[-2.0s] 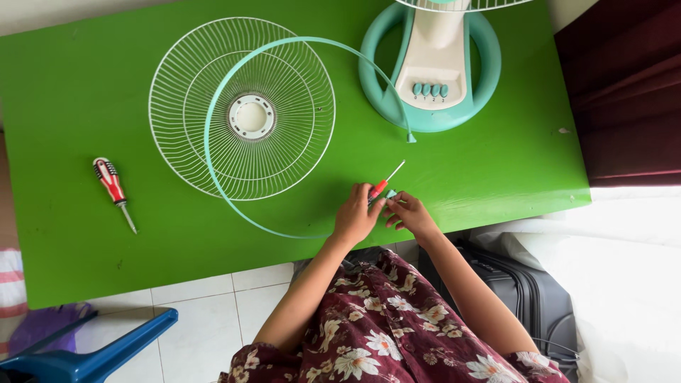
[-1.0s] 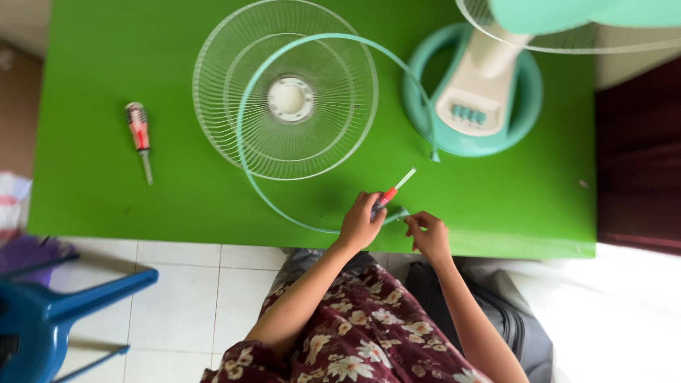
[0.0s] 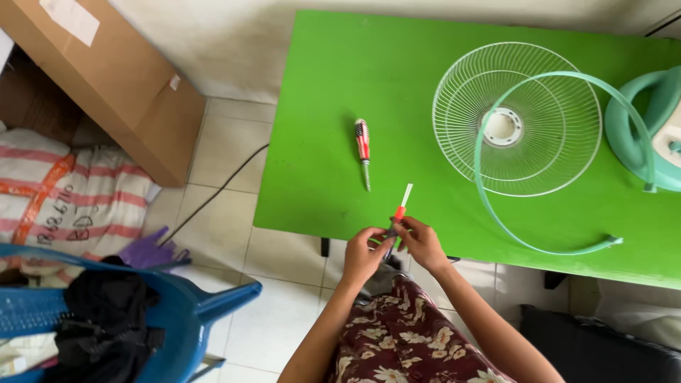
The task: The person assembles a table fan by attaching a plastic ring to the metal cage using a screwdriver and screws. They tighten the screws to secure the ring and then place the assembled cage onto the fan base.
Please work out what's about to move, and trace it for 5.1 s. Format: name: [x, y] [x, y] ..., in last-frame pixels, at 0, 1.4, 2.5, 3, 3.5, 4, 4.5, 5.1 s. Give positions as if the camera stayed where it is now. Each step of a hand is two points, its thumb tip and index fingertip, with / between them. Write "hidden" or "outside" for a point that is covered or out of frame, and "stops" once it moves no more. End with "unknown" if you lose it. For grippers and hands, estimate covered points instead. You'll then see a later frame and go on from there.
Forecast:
teal plastic ring: [478, 149] [478, 149] [478, 149] [478, 149] [480, 114] [482, 121] [482, 128] [463, 161]
small screwdriver with blue and red handle: [399, 214] [333, 163] stops
left hand: [393, 240]/[388, 234] [340, 192]/[338, 166] [515, 257]/[521, 244] [540, 248]/[547, 240] [544, 236]/[551, 239] [580, 238]/[567, 234] [590, 230]/[578, 230] [562, 243]/[553, 241]
right hand: [395, 225]/[393, 218] [352, 205]/[365, 193] [535, 294]/[536, 289] [578, 251]/[582, 242] [587, 228]/[582, 215] [589, 231]/[585, 223] [595, 234]/[591, 219] [555, 244]/[554, 238]

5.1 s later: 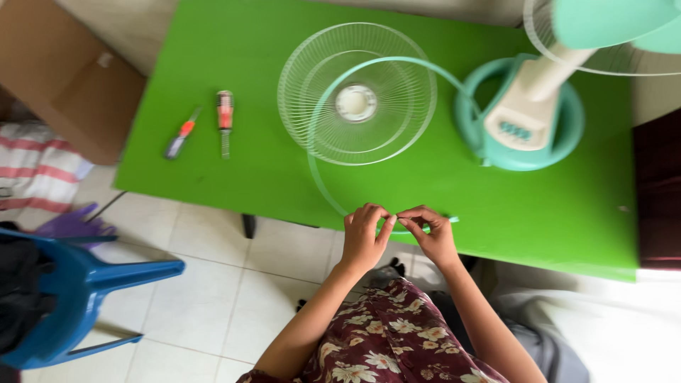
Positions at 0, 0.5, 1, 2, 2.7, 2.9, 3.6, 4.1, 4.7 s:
small metal screw: [397, 217] [261, 236] [141, 186] [108, 101] [176, 67] [204, 63] [236, 80] [231, 57] [231, 57]
left hand: [394, 218]/[388, 216] [247, 243]/[244, 239] [120, 191]/[122, 185] [98, 95]/[104, 93] [164, 59]/[167, 59] [199, 63]/[200, 63] [229, 80]/[235, 84] [202, 66]/[213, 70] [114, 119]/[137, 122]
right hand: [403, 221]/[402, 215] [276, 236]/[276, 232] [160, 187]/[160, 183] [122, 113]/[130, 112] [196, 80]/[200, 81] [214, 77]/[223, 79] [238, 99]/[242, 101] [203, 87]/[208, 91] [110, 126]/[120, 127]

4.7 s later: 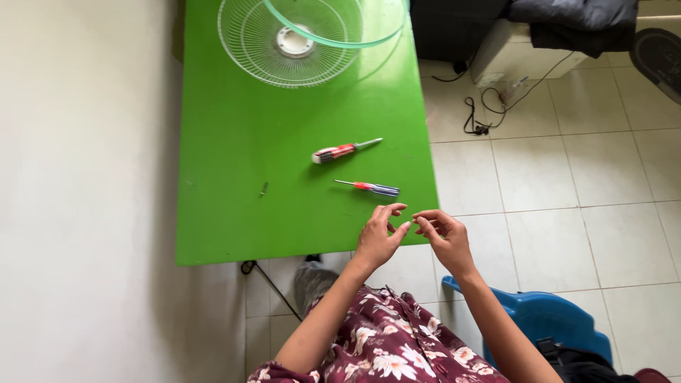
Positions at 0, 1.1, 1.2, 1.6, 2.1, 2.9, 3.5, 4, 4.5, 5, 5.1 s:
left hand: [409, 225]/[402, 206] [508, 117]/[497, 104] [518, 108]/[505, 95] [536, 72]/[521, 62] [492, 8]/outside [383, 10]/outside [377, 12]/[367, 1] outside outside outside outside
right hand: [420, 221]/[415, 217] [526, 111]/[519, 113] [533, 102]/[527, 103] [555, 67]/[547, 70] outside/[519, 3] outside outside outside outside outside outside

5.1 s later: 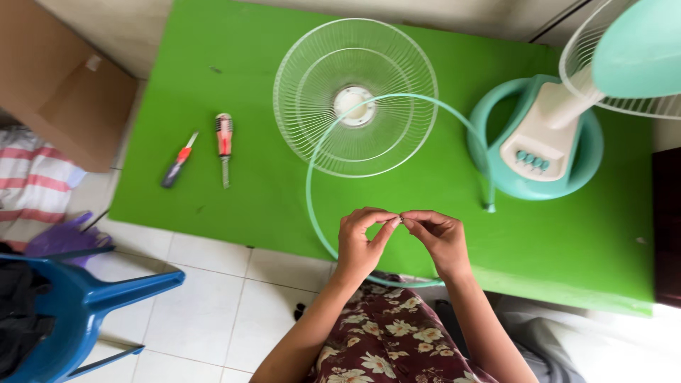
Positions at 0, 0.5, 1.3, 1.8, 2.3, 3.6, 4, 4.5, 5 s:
tiny metal nut: [401, 217] [288, 266] [141, 208] [79, 150] [83, 113] [222, 99] [227, 90] [234, 79] [234, 79]
left hand: [398, 220]/[395, 215] [268, 277]/[272, 272] [109, 212]/[121, 209] [51, 148]/[66, 151] [59, 107]/[70, 110] [205, 95]/[223, 98] [198, 98]/[215, 101] [116, 161]/[135, 167] [89, 238]/[107, 245]
right hand: [408, 223]/[405, 214] [291, 270]/[289, 264] [136, 212]/[132, 204] [67, 151]/[64, 143] [75, 116]/[75, 107] [221, 103]/[228, 104] [201, 110]/[211, 108] [111, 178]/[118, 178] [87, 258]/[94, 257]

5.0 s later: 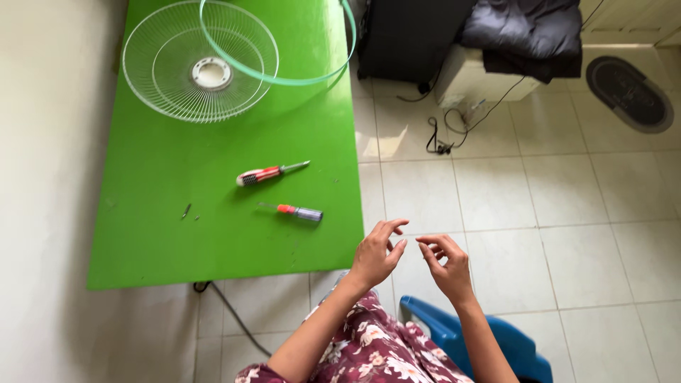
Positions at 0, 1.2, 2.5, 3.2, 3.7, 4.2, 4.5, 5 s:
teal plastic ring: [250, 72] [250, 72] [259, 89] [272, 48] [288, 51] [342, 112] [369, 169] [412, 266]
left hand: [404, 243]/[406, 222] [412, 103]/[402, 89] [301, 70]/[280, 89] outside/[302, 7] outside [408, 53]/[384, 56] [454, 104]/[428, 109] [489, 197]/[462, 202]
right hand: [421, 244]/[419, 239] [435, 92]/[429, 90] [353, 8]/[354, 2] outside/[350, 3] outside/[374, 5] outside outside [346, 45]/[315, 28]

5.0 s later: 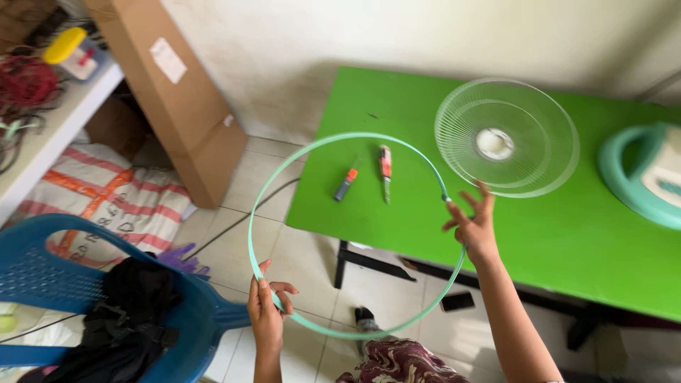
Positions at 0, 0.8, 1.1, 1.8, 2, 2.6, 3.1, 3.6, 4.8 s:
teal plastic ring: [251, 229] [148, 168] [138, 123] [229, 74] [266, 73] [342, 73] [369, 59] [370, 67] [351, 44]
left hand: [262, 279]/[271, 261] [166, 209]/[178, 198] [151, 164]/[162, 156] [223, 100]/[226, 89] [258, 92]/[261, 83] [327, 91]/[332, 85] [338, 93]/[343, 83] [340, 97]/[345, 83] [332, 99]/[340, 74]
right hand: [454, 204]/[476, 182] [323, 121]/[332, 106] [308, 105]/[307, 107] [362, 135]/[364, 132] [385, 149]/[388, 147] [396, 163]/[408, 171] [410, 145]/[433, 155] [400, 149]/[424, 153] [357, 141]/[380, 134]

